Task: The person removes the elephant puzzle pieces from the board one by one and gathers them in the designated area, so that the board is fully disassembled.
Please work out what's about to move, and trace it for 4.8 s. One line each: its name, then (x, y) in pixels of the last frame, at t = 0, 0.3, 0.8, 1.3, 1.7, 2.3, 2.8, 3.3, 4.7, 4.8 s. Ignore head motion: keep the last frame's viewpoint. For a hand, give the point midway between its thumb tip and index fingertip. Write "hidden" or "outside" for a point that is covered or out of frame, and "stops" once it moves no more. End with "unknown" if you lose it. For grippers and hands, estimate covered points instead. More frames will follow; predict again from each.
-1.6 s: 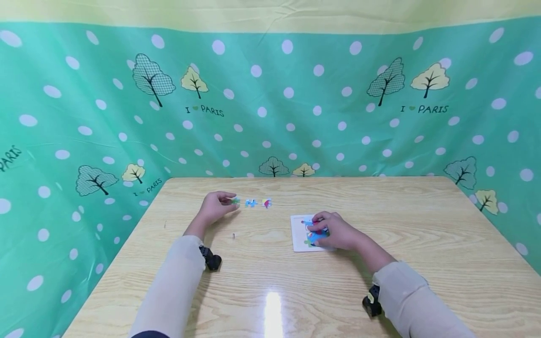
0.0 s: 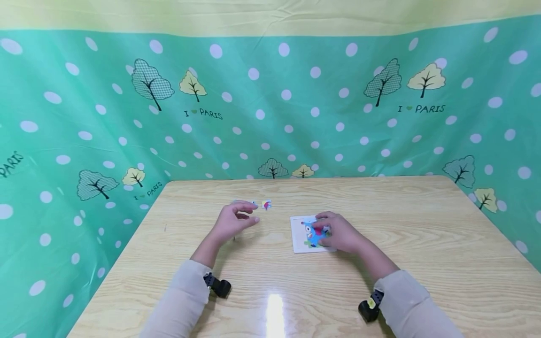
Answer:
left hand: (254, 215) (260, 216) (271, 216) (283, 213) (292, 212) (300, 219) (299, 224) (300, 224) (298, 220) (297, 220)

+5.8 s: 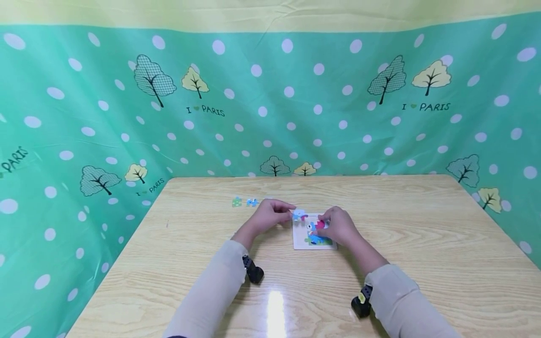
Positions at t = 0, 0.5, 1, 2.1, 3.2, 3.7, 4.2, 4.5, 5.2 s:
light blue puzzle piece with red tips: (299, 215) (293, 215) (282, 214) (268, 215) stops
left hand: (291, 214) (284, 215) (272, 215) (258, 215) (262, 218) (262, 216) (266, 217) (270, 217) (286, 218)

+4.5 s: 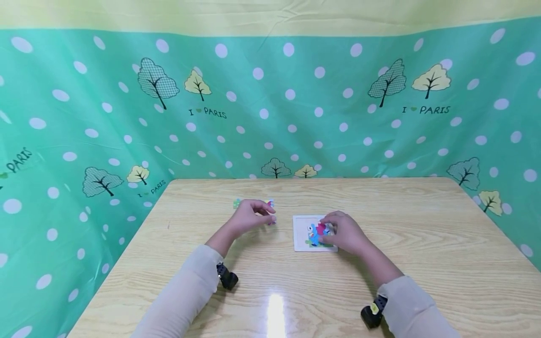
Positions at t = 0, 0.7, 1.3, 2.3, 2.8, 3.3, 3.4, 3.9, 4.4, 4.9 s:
blue puzzle piece with elephant eye: (312, 230) (312, 230) (312, 230) (312, 230) (311, 230) (312, 228) (312, 228) (311, 228) (309, 225) (302, 224)
left hand: (271, 218) (287, 220) (299, 224) (311, 233) (310, 234) (311, 233) (311, 233) (309, 231) (303, 228) (298, 226)

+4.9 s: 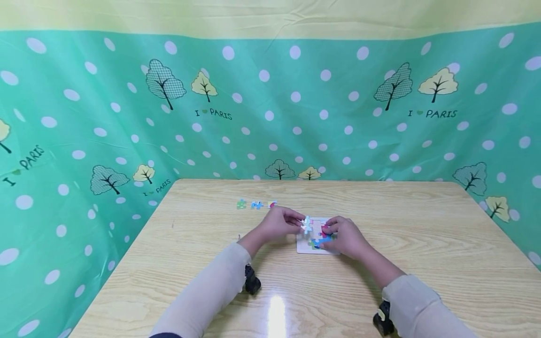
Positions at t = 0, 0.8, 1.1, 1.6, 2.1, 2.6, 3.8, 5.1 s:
blue puzzle piece with elephant eye: (306, 225) (292, 220) (286, 219) (273, 216) (261, 216) (254, 217) stops
left hand: (302, 227) (288, 222) (280, 221) (266, 219) (255, 219) (249, 219) (247, 222) (258, 214)

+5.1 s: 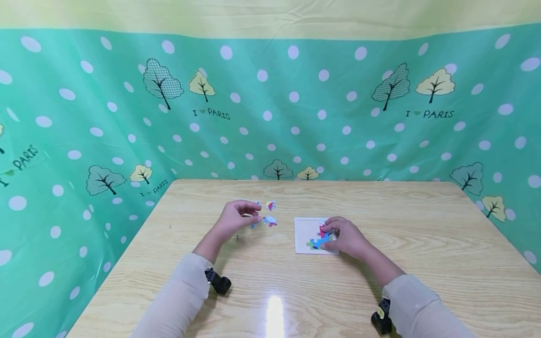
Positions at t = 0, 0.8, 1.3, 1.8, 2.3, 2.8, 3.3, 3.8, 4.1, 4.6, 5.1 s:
left hand: (256, 215) (278, 223) (290, 228) (301, 234) (311, 241) (314, 247) (312, 247) (312, 248) (312, 248) (312, 246) (301, 243)

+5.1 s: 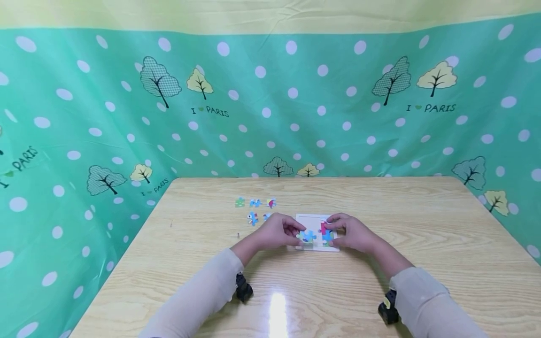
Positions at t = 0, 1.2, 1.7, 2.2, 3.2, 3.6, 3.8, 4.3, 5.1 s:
blue and green puzzle piece: (307, 237) (281, 231) (269, 227) (256, 223) (236, 216) (236, 216) (236, 217) (237, 217) hidden
left hand: (301, 240) (276, 235) (264, 231) (250, 225) (229, 218) (229, 218) (229, 219) (231, 218) (242, 212)

